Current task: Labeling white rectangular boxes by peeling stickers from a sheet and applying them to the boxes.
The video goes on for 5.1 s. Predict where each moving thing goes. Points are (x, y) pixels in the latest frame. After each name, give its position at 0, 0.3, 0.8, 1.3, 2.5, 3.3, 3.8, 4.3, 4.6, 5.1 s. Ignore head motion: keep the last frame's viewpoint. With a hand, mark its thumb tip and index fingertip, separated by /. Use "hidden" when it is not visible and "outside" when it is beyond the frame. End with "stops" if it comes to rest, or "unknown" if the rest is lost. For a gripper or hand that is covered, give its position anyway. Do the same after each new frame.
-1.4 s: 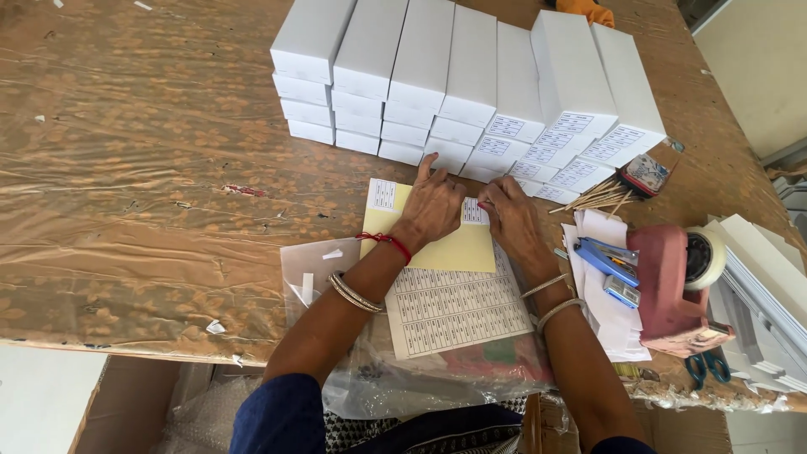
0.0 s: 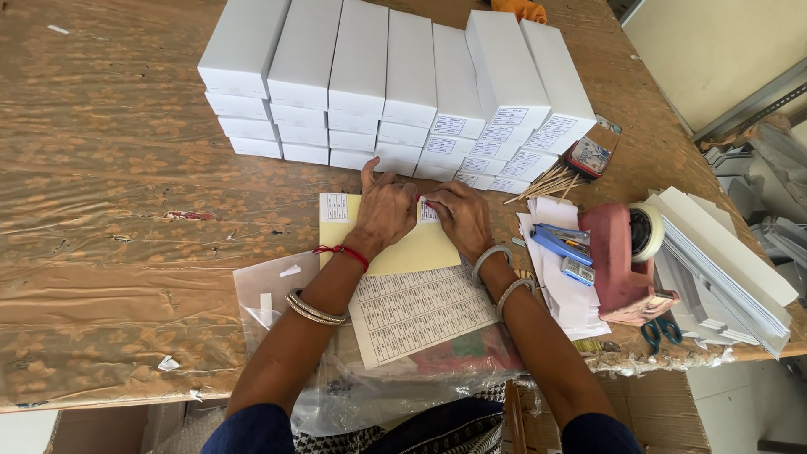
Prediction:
yellow-backed sticker sheet: (390, 240) (389, 241) (385, 245) (380, 237) (377, 238) (385, 221) (431, 150) (438, 149) (438, 157) (449, 126)
small white printed sticker: (430, 211) (430, 213) (427, 216) (436, 170) (437, 149) (439, 141) stops
left hand: (413, 198)/(407, 206) (416, 198)/(408, 207) (419, 199)/(414, 201) (421, 203)/(407, 204) (423, 210)/(405, 213) (429, 175)/(417, 165) (304, 101)/(345, 111) (362, 137)/(364, 133) (380, 160)/(389, 118) (382, 142)/(379, 103)
right hand: (433, 204)/(429, 196) (435, 202)/(433, 199) (436, 207)/(427, 201) (446, 167)/(452, 166) (440, 161)/(447, 164) (429, 205)/(427, 186) (489, 158)/(490, 152) (519, 159)/(501, 139) (512, 168)/(513, 145) (501, 162)/(517, 132)

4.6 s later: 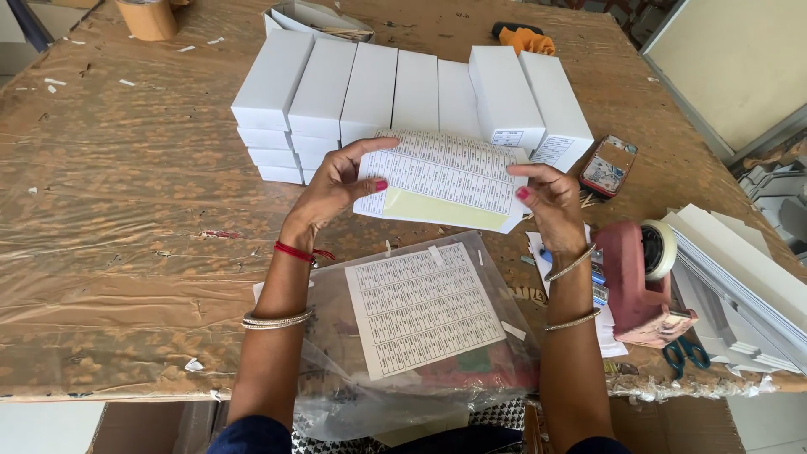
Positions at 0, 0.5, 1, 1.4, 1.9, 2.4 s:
yellow-backed sticker sheet: (441, 182) (450, 153) (443, 238) (437, 259) (432, 262) (431, 261)
small white printed sticker: hidden hidden (402, 186) (403, 216) (400, 231) (437, 196)
left hand: (388, 186)/(395, 148) (389, 170)/(385, 136) (408, 195)/(412, 189) (395, 219)/(402, 214) (393, 218)/(394, 232) (382, 223)/(382, 241)
right hand: (513, 190)/(513, 168) (502, 185)/(514, 156) (463, 229)/(460, 189) (411, 220)/(409, 209) (408, 221)/(403, 214) (450, 198)/(453, 198)

